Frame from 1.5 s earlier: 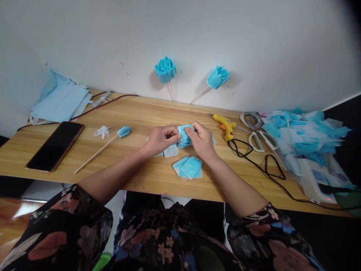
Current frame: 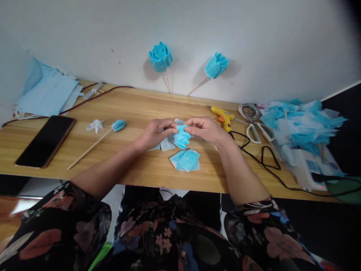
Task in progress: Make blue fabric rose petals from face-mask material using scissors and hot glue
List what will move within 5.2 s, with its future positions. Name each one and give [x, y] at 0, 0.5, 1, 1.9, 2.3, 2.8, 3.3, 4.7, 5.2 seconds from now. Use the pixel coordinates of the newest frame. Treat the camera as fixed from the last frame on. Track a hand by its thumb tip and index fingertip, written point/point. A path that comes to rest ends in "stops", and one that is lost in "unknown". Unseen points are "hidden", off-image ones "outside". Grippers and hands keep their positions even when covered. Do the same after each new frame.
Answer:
strip of folded blue fabric petals: [182, 137] [181, 136] [181, 133] [180, 134] [178, 131] [184, 125] [172, 112] stops
left hand: [179, 130]/[175, 134] [178, 129]/[173, 132] [180, 128]/[172, 131] [178, 126]/[175, 125] [177, 119]/[171, 124] [182, 129]/[175, 132] [169, 112]/[166, 116] [175, 123]/[172, 116] [177, 124]/[174, 116]
right hand: [184, 129]/[182, 132] [183, 127]/[182, 130] [176, 122]/[181, 130] [179, 121]/[179, 127] [176, 123]/[182, 132] [187, 115]/[186, 125] [175, 126]/[172, 113] [177, 124]/[174, 114] [175, 126]/[173, 115]

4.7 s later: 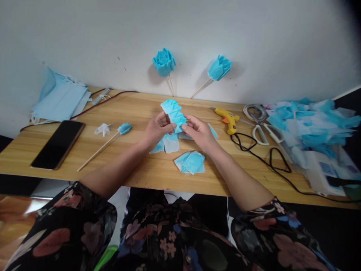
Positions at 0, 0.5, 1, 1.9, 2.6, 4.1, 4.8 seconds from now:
strip of folded blue fabric petals: [174, 115] [176, 116] [179, 118] [177, 115] [184, 105] [175, 114] [175, 114]
left hand: [179, 126]/[176, 118] [181, 127]/[178, 118] [181, 127]/[178, 120] [177, 123]/[173, 114] [172, 118]/[173, 105] [162, 112]/[162, 107] [163, 109]/[164, 117]
right hand: [181, 126]/[177, 117] [179, 129]/[176, 118] [182, 124]/[182, 125] [184, 122]/[182, 123] [191, 112]/[187, 113] [194, 118]/[186, 114] [189, 121]/[187, 124]

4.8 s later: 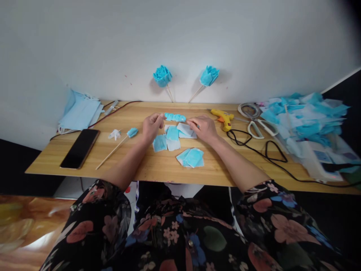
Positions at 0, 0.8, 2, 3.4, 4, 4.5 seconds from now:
blue mask fabric square: hidden hidden hidden [188, 120] [192, 117] [187, 133]
white mask fabric square: [186, 131] [186, 131] [186, 130] [185, 128] [181, 130] [181, 126]
left hand: [164, 113]/[166, 121] [165, 115]/[166, 122] [165, 115]/[165, 122] [175, 122]/[174, 119] [173, 128]/[174, 113] [173, 124]/[173, 110]
right hand: [187, 122]/[186, 125] [188, 122]/[187, 126] [186, 124]/[184, 125] [191, 118]/[187, 114] [196, 114]/[193, 109] [188, 121]/[183, 119]

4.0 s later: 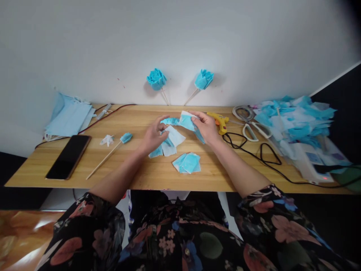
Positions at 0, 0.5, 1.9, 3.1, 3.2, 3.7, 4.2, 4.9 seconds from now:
blue mask fabric square: [187, 121] [182, 138] stops
white mask fabric square: [175, 136] [175, 133] [186, 119] hidden hidden hidden [179, 130] [194, 114]
thin blue mask fabric square: hidden hidden hidden [171, 130] [172, 128] [175, 132] [177, 135] [167, 125]
left hand: [168, 133]/[169, 117] [168, 128]/[168, 115] [173, 131]/[171, 136] [169, 127]/[168, 133] [168, 126]/[165, 133] [171, 133]/[173, 117] [171, 133]/[173, 116] [162, 126]/[160, 113]
right hand: [191, 118]/[188, 113] [183, 125]/[178, 123] [190, 118]/[190, 106] [180, 130]/[173, 120] [184, 125]/[178, 118] [173, 135]/[172, 130] [185, 124]/[180, 126] [199, 110]/[199, 116]

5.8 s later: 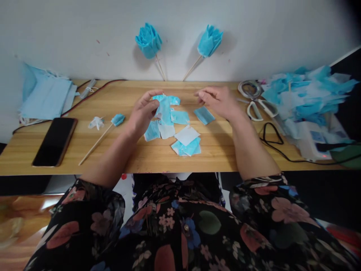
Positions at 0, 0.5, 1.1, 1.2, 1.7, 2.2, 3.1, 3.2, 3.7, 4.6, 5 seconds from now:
thin blue mask fabric square: [164, 110] [167, 132] stops
layered blue mask fabric square: [204, 115] [204, 115] [200, 109] [204, 108] [215, 103] [213, 104] [213, 104] [211, 106] [210, 105] [189, 112] [193, 156]
blue rosebud on a wooden stick: [108, 129] [108, 129] [108, 129] [108, 129] [111, 130] [106, 124] [106, 122] [109, 123] [113, 135] stops
left hand: [160, 101]/[163, 94] [152, 105]/[159, 100] [83, 75]/[90, 71] [97, 94]/[103, 90] [107, 135]/[109, 135] [111, 124]/[109, 120] [118, 113]/[115, 106] [120, 115]/[119, 108] [125, 128]/[130, 117] [185, 101]/[188, 100] [187, 109]/[186, 101]
right hand: [196, 95]/[195, 101] [210, 107]/[209, 108] [205, 109]/[208, 109] [207, 107]/[209, 104] [214, 101]/[216, 92] [212, 101]/[213, 93] [212, 101]/[211, 94] [210, 102]/[209, 96] [211, 103]/[208, 97] [190, 109]/[184, 90] [193, 97]/[186, 90]

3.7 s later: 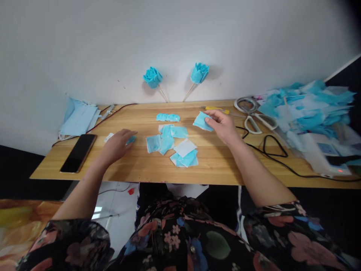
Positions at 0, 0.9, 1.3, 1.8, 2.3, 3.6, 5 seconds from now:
layered blue mask fabric square: [204, 121] [184, 128] [190, 168] hidden hidden hidden hidden
left hand: [132, 142]/[137, 133] [178, 119]/[181, 118] [182, 125]/[182, 118] [179, 129]/[182, 125] [169, 124]/[172, 122] [133, 157]/[137, 158] [129, 156]/[133, 158]
right hand: [204, 119]/[202, 114] [181, 125]/[177, 110] [186, 116]/[181, 110] [201, 163]/[194, 160] [198, 135]/[197, 142] [192, 135]/[192, 141] [197, 130]/[199, 138]

